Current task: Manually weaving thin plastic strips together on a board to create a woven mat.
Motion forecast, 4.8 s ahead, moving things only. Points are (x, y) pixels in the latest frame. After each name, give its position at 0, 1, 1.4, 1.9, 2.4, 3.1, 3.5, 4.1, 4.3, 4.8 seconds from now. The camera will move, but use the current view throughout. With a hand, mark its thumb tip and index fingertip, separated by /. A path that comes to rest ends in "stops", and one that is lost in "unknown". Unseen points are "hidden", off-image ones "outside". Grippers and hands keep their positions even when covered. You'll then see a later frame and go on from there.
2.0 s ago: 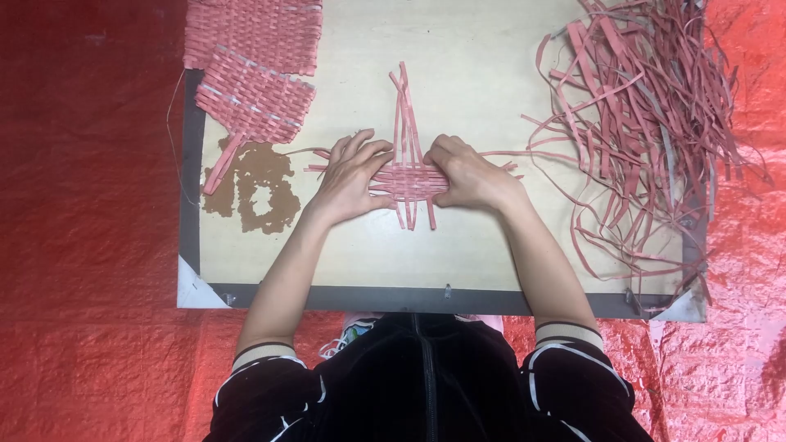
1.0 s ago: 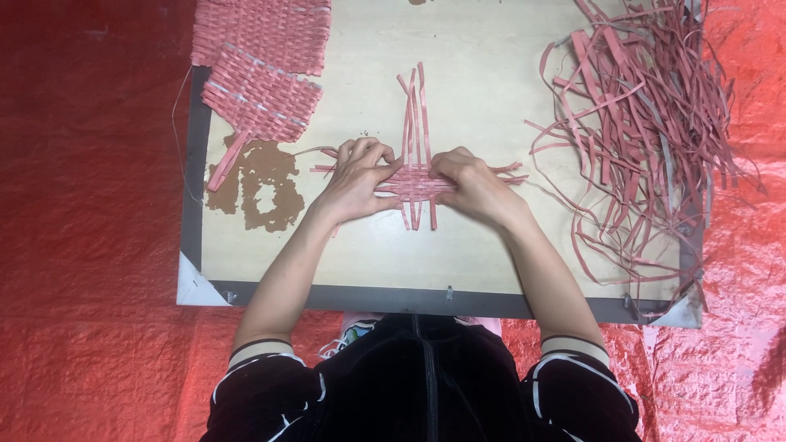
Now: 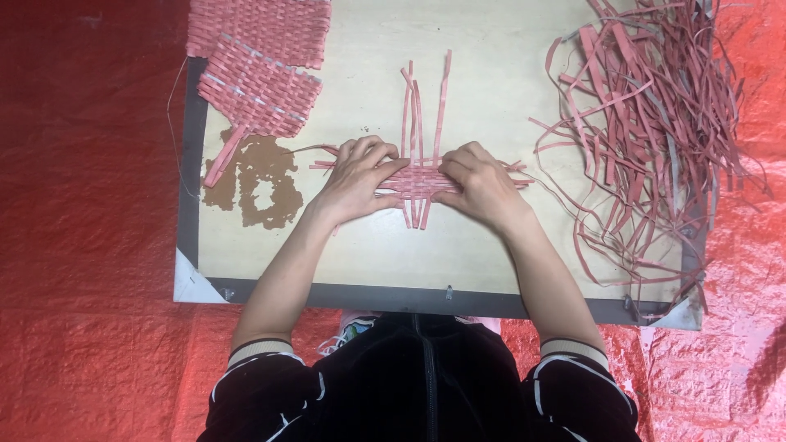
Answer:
right hand: (435, 195)/(441, 172) (434, 197)/(432, 180) (437, 193)/(439, 168) (437, 194)/(433, 169) (433, 193)/(431, 169) (435, 179)/(437, 182) (432, 182)/(436, 181) (435, 194)/(434, 178) stops

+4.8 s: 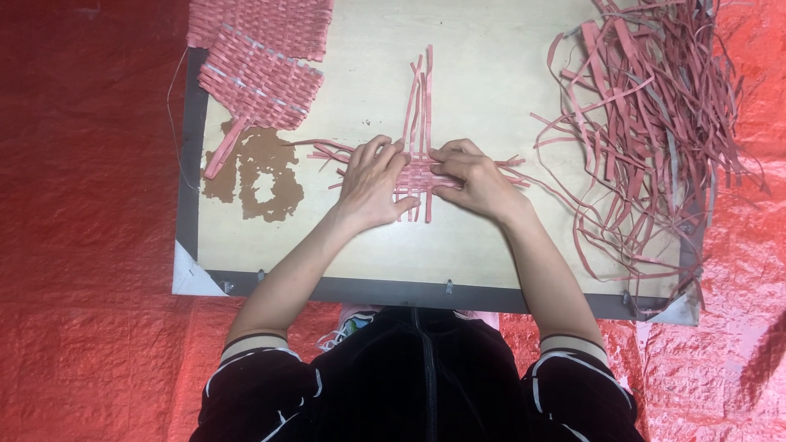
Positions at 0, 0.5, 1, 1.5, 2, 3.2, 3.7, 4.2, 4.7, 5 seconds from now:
left hand: (415, 203)/(406, 163) (417, 203)/(408, 162) (430, 206)/(407, 150) (430, 203)/(415, 148) (431, 204)/(422, 155) (433, 207)/(429, 162) stops
right hand: (437, 189)/(434, 171) (432, 190)/(433, 171) (436, 189)/(427, 162) (434, 191)/(421, 159) (437, 189)/(436, 157) (466, 156)/(462, 156) (486, 141)/(483, 141) (535, 183)/(532, 172) (544, 131)/(544, 127) (544, 150)/(539, 147)

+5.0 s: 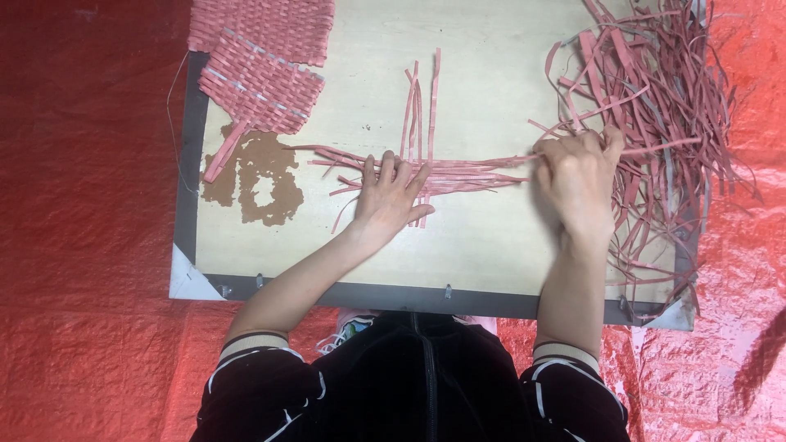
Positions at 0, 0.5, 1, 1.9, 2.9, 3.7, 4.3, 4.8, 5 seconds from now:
left hand: (431, 212)/(425, 168) (431, 213)/(425, 168) (431, 213)/(428, 165) (421, 208)/(400, 147) (429, 207)/(414, 158) (428, 206)/(412, 157) (427, 209)/(404, 152) (402, 166)/(396, 165) (400, 161)/(396, 164)
right hand: (543, 157)/(538, 154) (492, 158)/(479, 155) (444, 185)/(435, 170) (448, 189)/(436, 171) (444, 187)/(437, 172) (438, 177)/(435, 165) stops

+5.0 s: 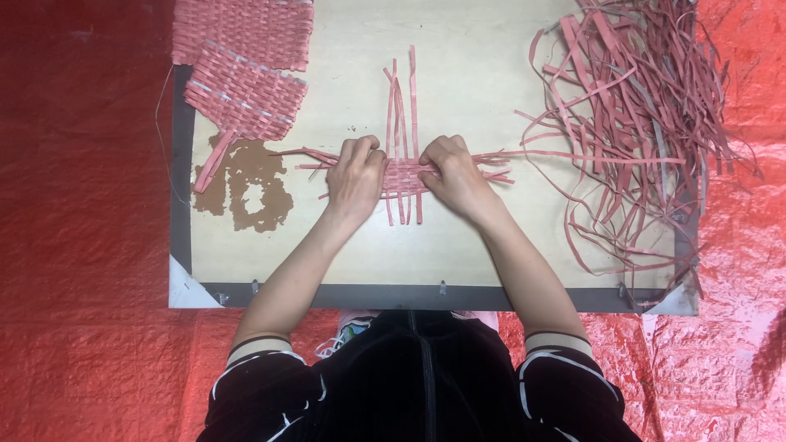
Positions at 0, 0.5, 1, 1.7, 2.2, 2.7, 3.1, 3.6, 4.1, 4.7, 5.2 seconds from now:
left hand: (384, 159)/(380, 162) (380, 162)/(377, 165) (379, 163)/(375, 164) (383, 158)/(377, 164) (388, 161)/(381, 165) (384, 161)/(378, 165) (377, 165)/(388, 164) (386, 168)/(394, 162) (390, 216)/(390, 173) (390, 205)/(392, 175) (390, 203)/(393, 173)
right hand: (424, 177)/(422, 165) (424, 176)/(422, 164) (427, 176)/(421, 163) (424, 175)/(416, 160) (422, 175)/(415, 158) (421, 176)/(412, 159) (421, 174)/(411, 164) (424, 181)/(418, 171) (426, 207)/(420, 175) (424, 205)/(419, 172) (420, 203)/(418, 173)

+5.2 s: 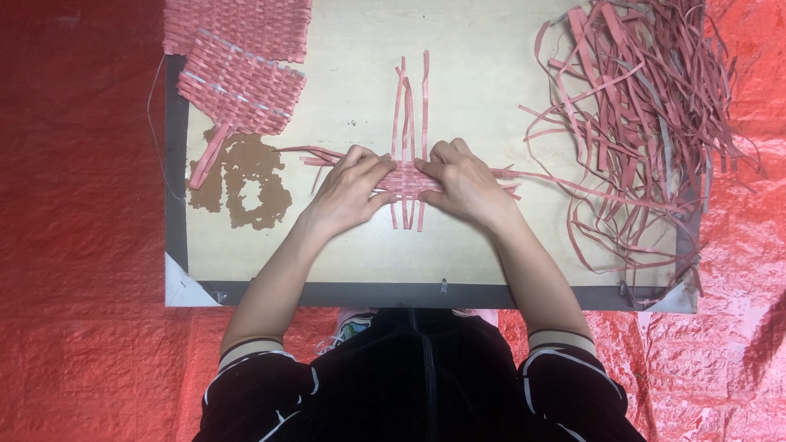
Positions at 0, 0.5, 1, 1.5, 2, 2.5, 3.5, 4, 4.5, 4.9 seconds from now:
single thin pink strip: hidden hidden hidden hidden (617, 235) (589, 232) (717, 132) (656, 109) (621, 93) (753, 62)
left hand: (391, 199)/(395, 169) (394, 194)/(395, 171) (424, 202)/(413, 158) (421, 199)/(421, 161) stops
right hand: (423, 200)/(420, 168) (417, 199)/(418, 166) (415, 198)/(421, 168) (457, 180)/(454, 163) (601, 229)/(610, 235) (563, 226)/(574, 225) (756, 131)/(761, 119) (677, 138)/(669, 92) (644, 113)/(633, 91) (740, 109)/(777, 23)

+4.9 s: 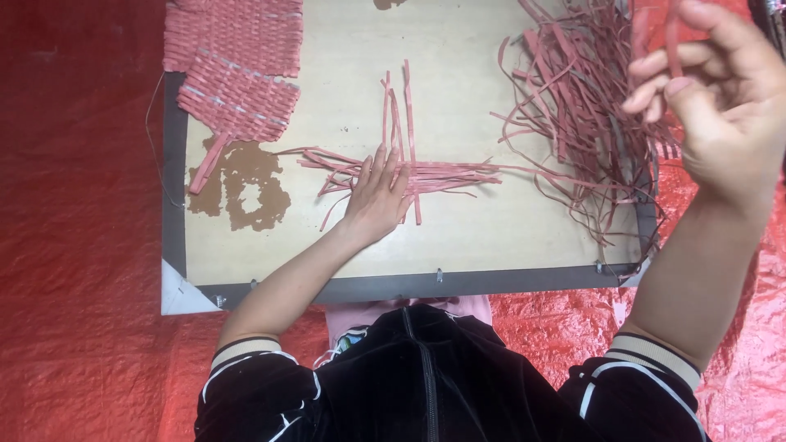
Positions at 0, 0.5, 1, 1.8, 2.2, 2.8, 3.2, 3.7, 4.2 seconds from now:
single thin pink strip: (672, 43) (514, 110) (519, 119) (525, 113) (520, 108) (471, 156) (428, 236) (469, 270) (536, 245)
left hand: (413, 195)/(407, 166) (413, 197)/(404, 167) (414, 201)/(406, 169) (417, 208)/(395, 159) (419, 205)/(391, 164) (419, 184)/(412, 153) (407, 186)/(409, 174) (446, 221)/(444, 213) (419, 208)/(429, 192)
right hand: (669, 80)/(683, 13) (467, 115)/(446, 115) (429, 149)/(452, 154) (441, 138)/(449, 143) (431, 135)/(442, 144) (399, 212)/(398, 223) (434, 319)/(434, 311) (438, 229)/(432, 203) (510, 143)/(498, 143)

